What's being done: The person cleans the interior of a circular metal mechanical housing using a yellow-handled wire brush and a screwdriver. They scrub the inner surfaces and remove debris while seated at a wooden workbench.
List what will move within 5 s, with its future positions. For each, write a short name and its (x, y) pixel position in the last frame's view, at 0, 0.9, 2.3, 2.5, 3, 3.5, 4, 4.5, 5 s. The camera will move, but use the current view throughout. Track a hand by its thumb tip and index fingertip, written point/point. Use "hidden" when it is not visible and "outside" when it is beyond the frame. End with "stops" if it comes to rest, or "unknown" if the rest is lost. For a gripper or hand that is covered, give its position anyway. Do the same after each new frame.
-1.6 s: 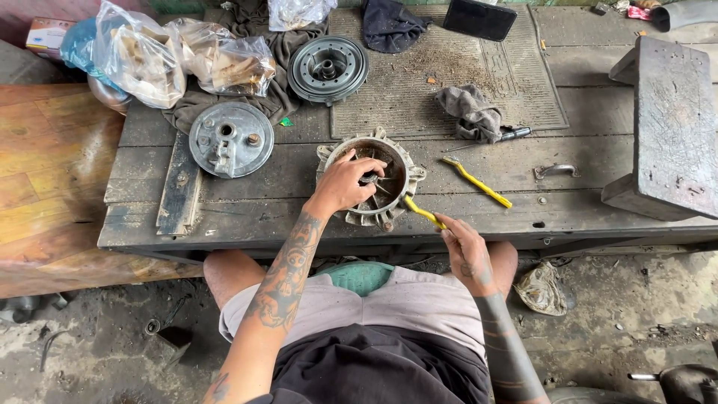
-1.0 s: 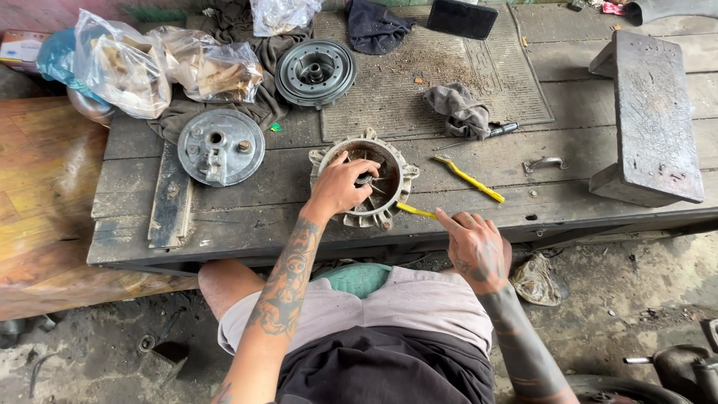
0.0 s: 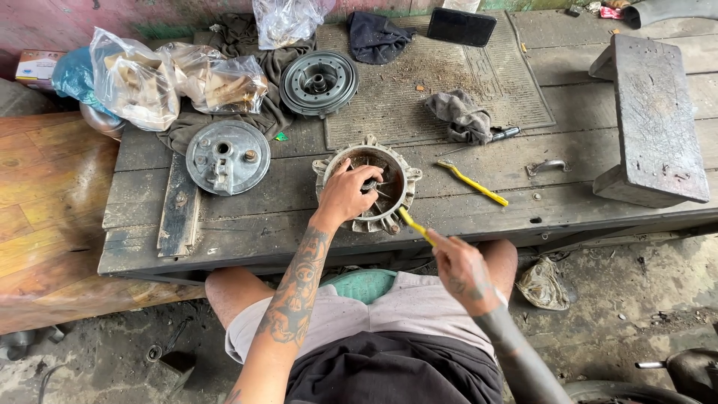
yellow-handled wire brush: (420, 229) (430, 227) (426, 232) (428, 230) (426, 227) (430, 256) (431, 237) (407, 233) (432, 223)
right hand: (439, 251)/(427, 232) (448, 244)/(438, 230) (445, 251)/(434, 238) (446, 245)/(436, 234) (437, 244)/(429, 229) (448, 266)/(437, 256) (446, 257)/(437, 238) (431, 253)/(415, 238) (458, 245)/(446, 230)

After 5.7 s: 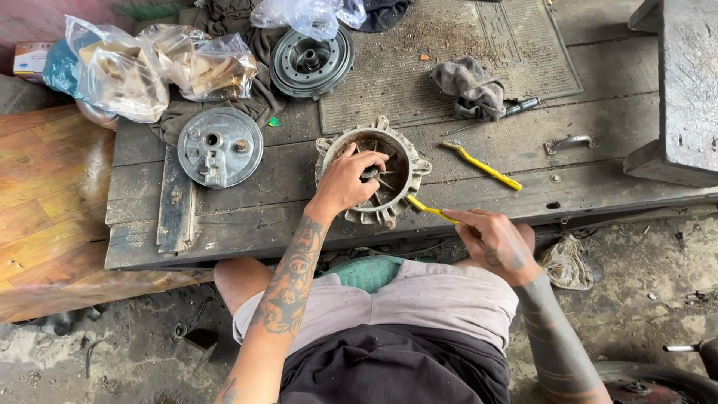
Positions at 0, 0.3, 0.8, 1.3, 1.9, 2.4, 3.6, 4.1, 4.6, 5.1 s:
yellow-handled wire brush: (433, 211) (436, 205) (442, 202) (433, 209) (437, 203) (453, 222) (432, 209) (456, 192) (439, 208) (442, 200)
right hand: (461, 227)/(445, 214) (466, 223)/(452, 209) (472, 227)/(460, 218) (460, 231)/(446, 219) (460, 222)/(448, 208) (474, 235)/(458, 220) (460, 231)/(445, 215) (477, 223)/(463, 204) (465, 228)/(454, 214) (472, 212)/(454, 199)

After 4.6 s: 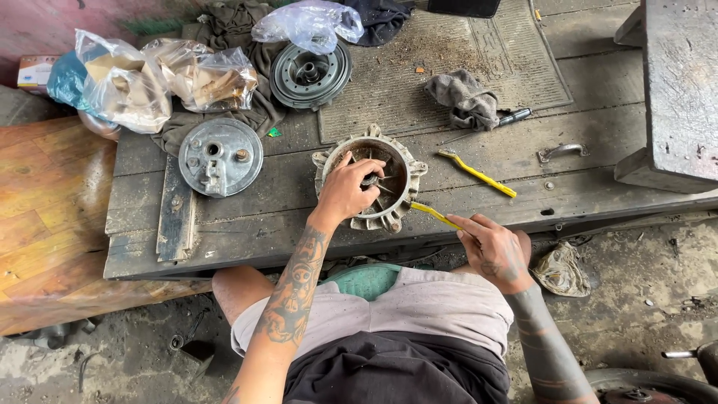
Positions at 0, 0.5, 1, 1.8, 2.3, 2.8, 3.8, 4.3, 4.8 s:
yellow-handled wire brush: (436, 214) (439, 206) (433, 216) (433, 213) (471, 193) stops
dark-handled screwdriver: (498, 122) (498, 122) (498, 122) (498, 122) (498, 122) (499, 144) (440, 240) (437, 236) (435, 237)
right hand: (462, 234)/(451, 220) (469, 218)/(450, 205) (454, 229)/(441, 216) (461, 232)/(444, 217) (485, 172)/(484, 170) (526, 151)/(525, 138) (469, 294)/(458, 255) (462, 294)/(454, 252) (453, 286)/(448, 246)

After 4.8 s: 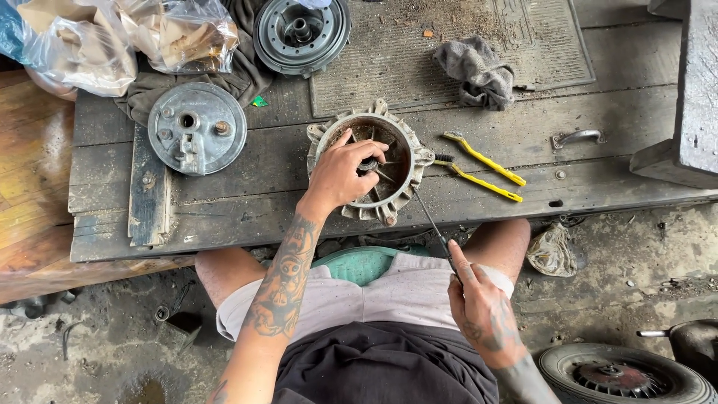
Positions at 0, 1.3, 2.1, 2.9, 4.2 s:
right hand: (454, 283)/(451, 241) (464, 279)/(461, 243) (471, 274)/(468, 244) (473, 266)/(466, 237) (461, 270)/(459, 235)

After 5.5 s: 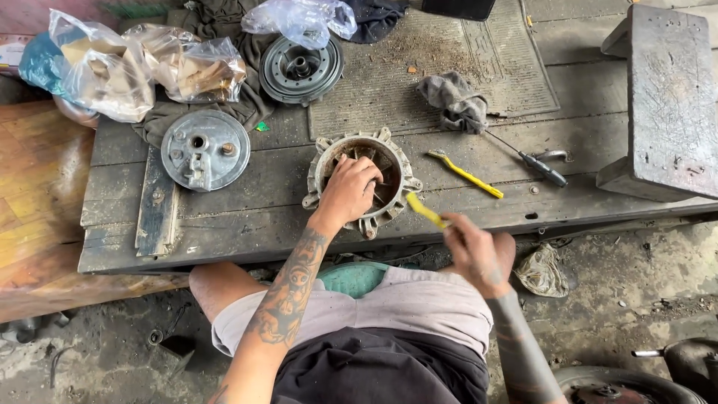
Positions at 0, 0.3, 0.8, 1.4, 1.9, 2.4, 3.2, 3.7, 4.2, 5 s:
yellow-handled wire brush: (432, 215) (416, 226) (423, 218) (422, 220) (475, 206) (455, 207) stops
dark-handled screwdriver: (524, 156) (524, 156) (524, 156) (524, 156) (524, 156) (524, 154) (433, 230) (427, 230) (425, 231) (415, 235)
right hand: (446, 234)/(439, 218) (440, 246)/(428, 230) (446, 240)/(431, 219) (447, 240)/(434, 225) (484, 219)/(480, 207) (525, 169)/(528, 155) (459, 263)/(440, 234) (453, 267)/(431, 234) (445, 265)/(431, 235) (421, 271)/(416, 239)

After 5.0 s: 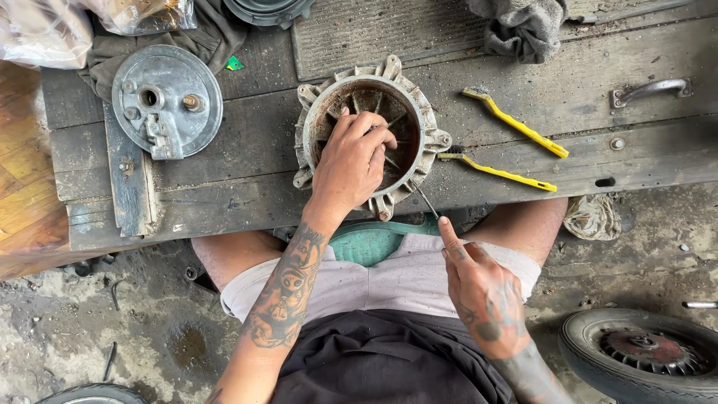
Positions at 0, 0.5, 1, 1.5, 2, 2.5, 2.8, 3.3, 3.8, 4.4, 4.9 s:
circular finned metal housing: (370, 137) (367, 134) (366, 133) (365, 133) (366, 132) (366, 134) (367, 137) (362, 150) (363, 146) stops
yellow-handled wire brush: (497, 173) (497, 173) (497, 173) (497, 173) (497, 173) (497, 173) (497, 173) (489, 170) (437, 214) (432, 220) (446, 212)
dark-handled screwdriver: (438, 217) (443, 209) (449, 201) (453, 196) (464, 198) (458, 186) (591, 134) stops
right hand: (444, 258)/(439, 218) (457, 250)/(448, 208) (465, 240)/(452, 203) (469, 234)/(457, 197) (478, 236)/(462, 197) (473, 220)/(461, 191) (601, 175)/(598, 134) (501, 177)/(517, 144) (467, 230)/(463, 209) (468, 229)/(455, 216) (466, 224)/(458, 211)

